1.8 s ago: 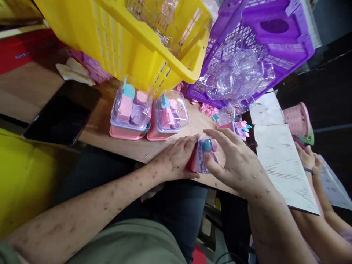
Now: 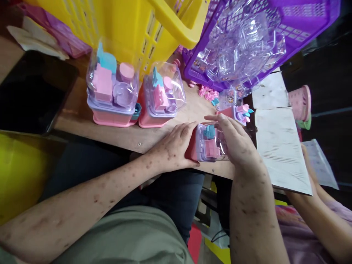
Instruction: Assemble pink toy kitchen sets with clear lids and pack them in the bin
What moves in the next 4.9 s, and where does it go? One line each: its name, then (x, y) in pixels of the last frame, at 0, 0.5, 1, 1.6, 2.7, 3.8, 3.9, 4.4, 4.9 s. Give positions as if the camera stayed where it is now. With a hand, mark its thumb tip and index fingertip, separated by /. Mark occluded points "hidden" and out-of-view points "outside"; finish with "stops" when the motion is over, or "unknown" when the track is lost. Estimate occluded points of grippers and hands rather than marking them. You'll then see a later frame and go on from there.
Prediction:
pink toy kitchen set: (204, 142) (191, 112) (190, 104) stops
clear plastic lid: (217, 142) (203, 105) (200, 96) stops
pink toy kitchen set: (238, 114) (238, 114) (234, 127) (206, 148) (245, 164) (207, 145) stops
clear plastic lid: hidden (241, 96) (241, 96) (234, 96) (243, 192) (218, 143) stops
left hand: (197, 164)/(205, 124) (192, 158)/(212, 144) (186, 156)/(202, 134) (194, 160)/(203, 122) (233, 215)/(279, 147) (198, 166)/(205, 125) (197, 166)/(205, 125) (199, 166)/(203, 127) (197, 166)/(203, 128)
right hand: (218, 115)/(205, 119) (212, 115)/(208, 108) (230, 125)/(255, 110) (230, 93)/(238, 90) outside/(296, 174) (211, 143)/(213, 117) (211, 143)/(212, 117) (208, 141)/(211, 119) (207, 143)/(211, 123)

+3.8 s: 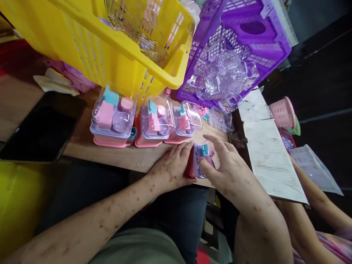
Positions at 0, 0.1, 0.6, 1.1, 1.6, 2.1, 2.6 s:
right hand: (202, 158)/(202, 135) (203, 158)/(201, 135) (200, 156)/(201, 136) (200, 158)/(201, 139) (199, 158)/(201, 140) (208, 129)/(201, 130) (201, 129)/(194, 134)

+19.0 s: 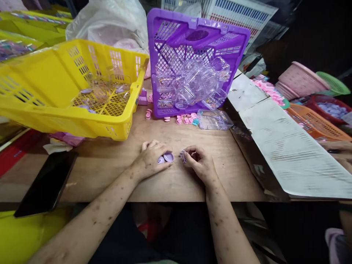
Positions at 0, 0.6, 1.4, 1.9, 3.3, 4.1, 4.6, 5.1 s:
purple oval toy part: (168, 156) (168, 160) (167, 153) (166, 155) (167, 159) (175, 140) stops
purple oval toy part: (161, 160) (161, 163) hidden hidden hidden (160, 161) (159, 150) (157, 147)
left hand: (170, 164)/(171, 154) (171, 168)/(172, 155) (166, 155)/(170, 153) (168, 154)/(167, 154) (168, 159)/(170, 153) (167, 163)/(173, 153) (160, 150)/(165, 150) (163, 153)/(165, 145)
right hand: (183, 153)/(185, 155) (178, 159)/(184, 163) (180, 155)/(180, 156) (171, 152)/(174, 148) (169, 155)/(170, 150) (217, 120)/(214, 119) (201, 126)/(202, 123) (208, 113)/(212, 114)

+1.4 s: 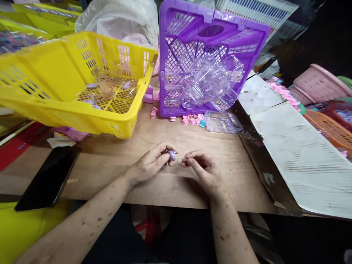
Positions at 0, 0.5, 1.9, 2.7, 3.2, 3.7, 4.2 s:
purple oval toy part: (172, 155) (171, 156) (172, 161) (181, 141) (181, 141) (181, 141) hidden
purple oval toy part: hidden hidden hidden (164, 163) (163, 151) (162, 148) (165, 148)
left hand: (171, 157)/(175, 155) (173, 156)/(172, 156) (173, 162)/(176, 155) (171, 165)/(178, 155) (165, 151)/(170, 151) (167, 154)/(170, 146) (172, 155)/(170, 142)
right hand: (187, 159)/(186, 159) (177, 155)/(180, 151) (174, 158)/(177, 152) (227, 122)/(223, 121) (208, 127)/(209, 125) (218, 115)/(221, 116) (170, 141)/(171, 138)

